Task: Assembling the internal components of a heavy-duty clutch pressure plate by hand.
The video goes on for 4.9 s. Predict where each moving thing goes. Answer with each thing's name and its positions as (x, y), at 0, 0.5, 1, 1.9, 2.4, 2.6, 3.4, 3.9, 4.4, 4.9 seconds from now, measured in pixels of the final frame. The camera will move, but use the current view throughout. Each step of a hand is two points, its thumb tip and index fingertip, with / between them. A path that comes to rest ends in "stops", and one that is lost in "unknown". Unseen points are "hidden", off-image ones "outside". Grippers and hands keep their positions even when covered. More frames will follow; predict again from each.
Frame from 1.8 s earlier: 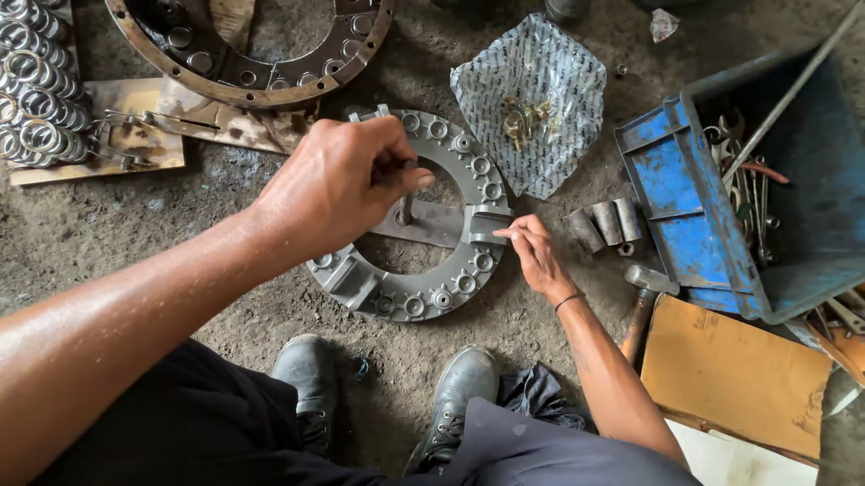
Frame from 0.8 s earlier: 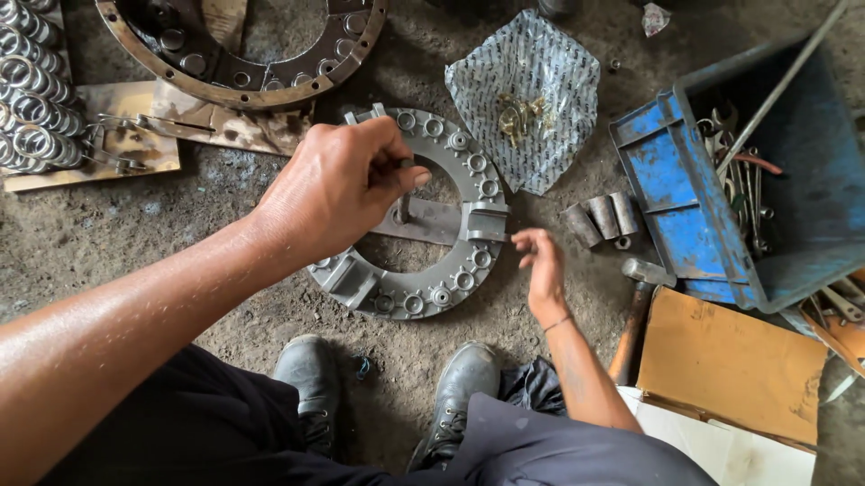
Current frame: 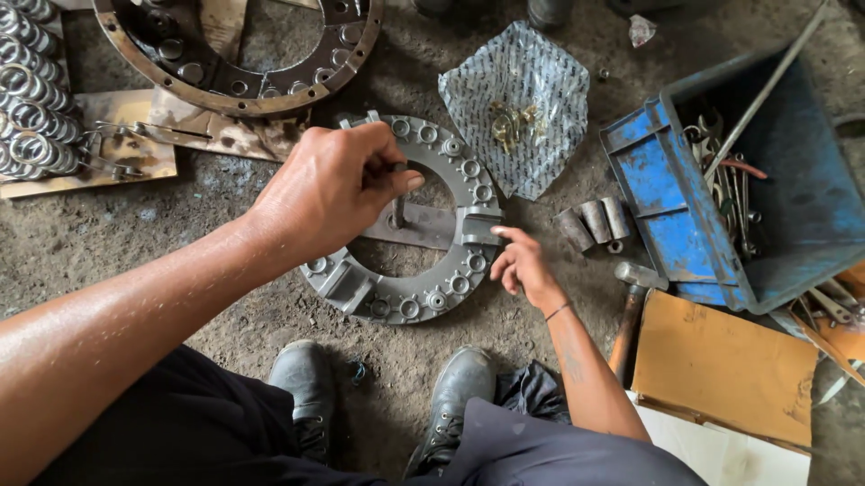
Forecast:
left hand: (413, 182)/(384, 175) (410, 170)/(385, 169) (405, 151)/(384, 149) (403, 162)/(381, 156) (419, 176)/(395, 164) (421, 180)/(401, 166) (423, 178)/(412, 169) (429, 180)/(420, 172) (424, 179)/(413, 171) (421, 181)/(410, 173)
right hand: (510, 248)/(492, 232) (500, 254)/(483, 231) (520, 139)/(541, 96) (513, 206)/(518, 193) (383, 324)/(366, 289) (371, 327)/(356, 292) (366, 332)/(354, 297) (364, 329)/(357, 294) (346, 325)/(360, 291) (346, 325)/(358, 290)

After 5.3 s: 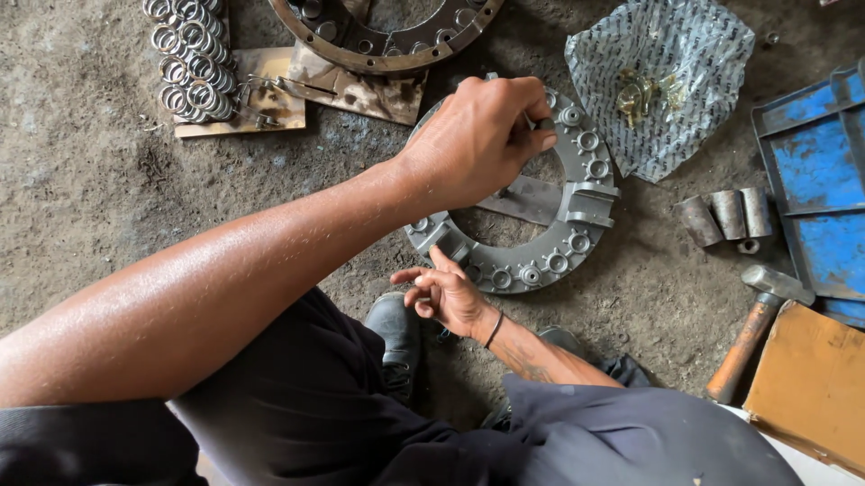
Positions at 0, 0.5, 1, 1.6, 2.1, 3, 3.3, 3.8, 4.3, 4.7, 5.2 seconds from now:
left hand: (546, 135)/(534, 124) (547, 138)/(533, 120) (544, 132)/(530, 123) (568, 133)/(555, 109) (559, 129)/(549, 104) (553, 138)/(540, 122) (557, 140)/(543, 127) (560, 149)/(549, 137) (553, 143)/(541, 131) stops
right hand: (425, 276)/(432, 245) (439, 265)/(443, 236) (432, 272)/(419, 264) (444, 246)/(452, 261) (440, 249)/(460, 267) (456, 315)/(467, 266) (450, 313)/(472, 266) (429, 305)/(471, 267) (455, 305)/(482, 260) (440, 306)/(470, 263) (463, 300)/(459, 272)

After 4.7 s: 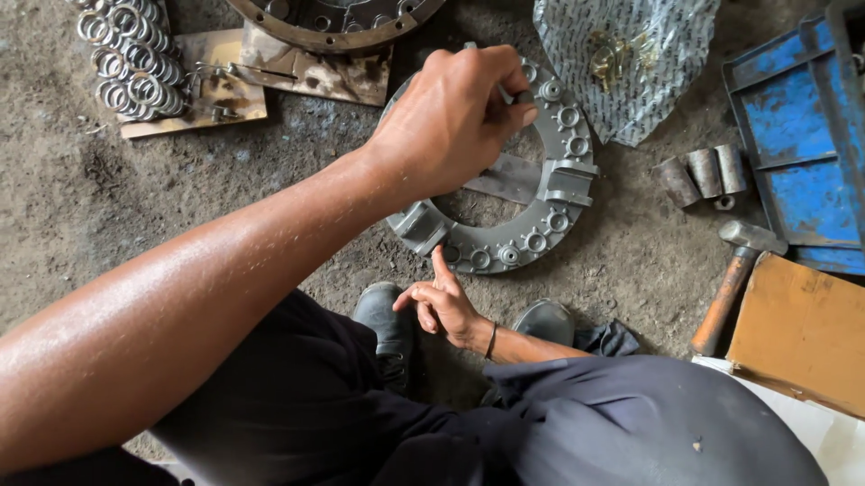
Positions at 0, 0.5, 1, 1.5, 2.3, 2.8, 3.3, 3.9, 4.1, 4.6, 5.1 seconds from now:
left hand: (523, 111)/(512, 96) (522, 108)/(507, 96) (507, 105)/(493, 92) (515, 103)/(504, 85) (521, 98)/(509, 82) (506, 97)/(500, 77) (506, 90)/(491, 69) (489, 76)/(499, 48) (481, 73)/(495, 47) (493, 75)/(500, 48) (521, 78)/(512, 43)
right hand: (419, 289)/(443, 242) (441, 281)/(434, 252) (429, 259)/(414, 239) (454, 260)/(436, 241) (600, 100)/(599, 50) (583, 111)/(605, 82) (429, 247)/(405, 221) (418, 237)/(418, 226) (423, 245)/(424, 230) (439, 227)/(458, 230) (416, 228)/(418, 220)

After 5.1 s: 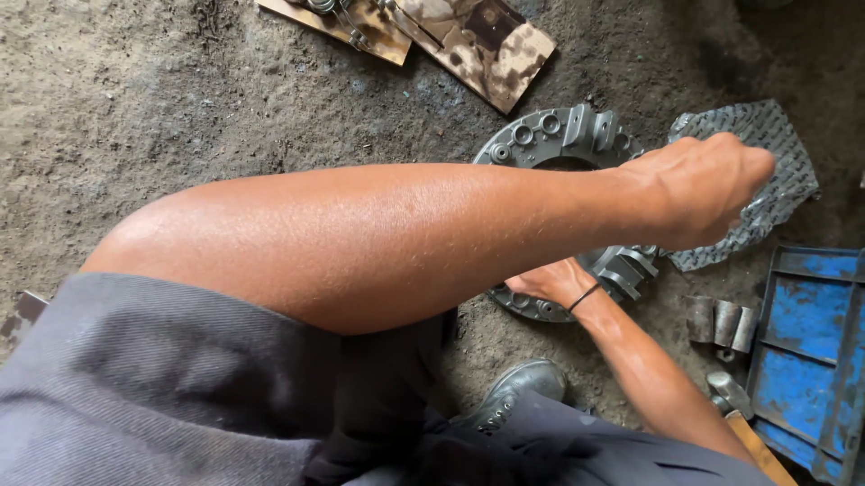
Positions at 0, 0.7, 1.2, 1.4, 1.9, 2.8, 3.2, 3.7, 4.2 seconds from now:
grey ring-shaped clutch pressure plate: (564, 216) (564, 216) (564, 216) (564, 216) (564, 216) (578, 245) (571, 244) (570, 232) (568, 232)
upright steel rod on a flat base bar: (576, 252) (576, 252) (576, 252) (576, 252) (576, 252) (576, 252) (579, 247) (579, 236) (578, 233)
left hand: (736, 215)/(741, 187) (732, 213)/(735, 184) (741, 225)/(731, 193) (724, 230)/(716, 207) (724, 240)/(732, 218) (597, 159)/(607, 158) (561, 175)/(568, 158) (501, 216)/(498, 208) (522, 279)/(510, 270)
right hand: (503, 262)/(507, 257) (520, 297)/(499, 282) (521, 285)/(496, 284) (540, 309)/(516, 295) (630, 328)/(675, 337) (555, 337)/(611, 332) (586, 337)/(639, 327) (664, 278)/(711, 246) (665, 224)/(681, 178)

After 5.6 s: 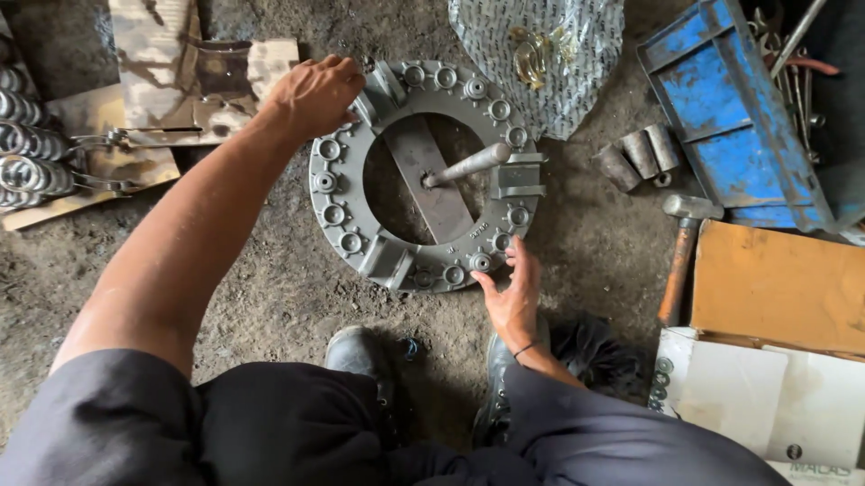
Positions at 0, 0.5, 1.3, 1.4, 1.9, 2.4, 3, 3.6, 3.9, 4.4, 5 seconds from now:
grey ring-shaped clutch pressure plate: (424, 178) (435, 176) (428, 177) (428, 176) (429, 169) (430, 168) (404, 164) stops
left hand: (358, 121)/(354, 82) (356, 131)/(333, 113) (350, 215)/(328, 223) (349, 214)/(327, 219) (349, 208)/(326, 219) (351, 201)/(324, 212) (336, 184)/(304, 173) (478, 167)/(457, 80) (524, 117)/(517, 39) (513, 77)/(513, 69) (515, 62)/(511, 63)
right hand: (474, 274)/(517, 237) (506, 252)/(558, 207) (535, 150)/(546, 99) (537, 149)/(549, 96) (536, 141)/(545, 94) (535, 142)/(547, 92) (569, 93)/(582, 55) (527, 95)/(536, 59) (567, 142)/(571, 114) (512, 239)/(501, 208) (508, 249)/(509, 210)

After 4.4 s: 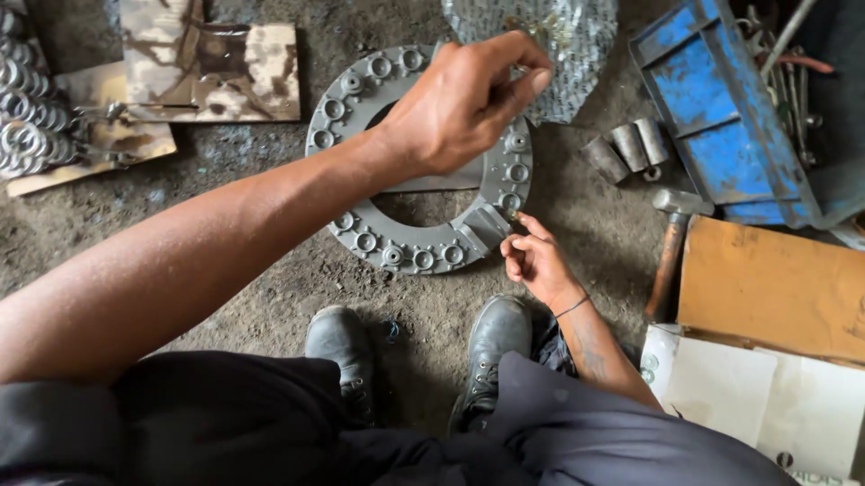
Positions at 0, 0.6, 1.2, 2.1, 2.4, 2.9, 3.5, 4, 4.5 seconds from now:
left hand: (541, 78)/(539, 72) (544, 64)/(539, 66) (538, 65)/(541, 55) (543, 58)/(544, 38) (539, 56)/(535, 34) (541, 59)/(535, 33) (536, 64)/(529, 40) (534, 64)/(529, 42) (538, 65)/(532, 57)
right hand: (519, 243)/(509, 213) (516, 253)/(516, 215) (528, 252)/(516, 219) (527, 245)/(504, 222) (542, 241)/(506, 216) (539, 247)/(503, 222) (517, 256)/(484, 236) (541, 263)/(519, 235) (494, 269)/(483, 232)

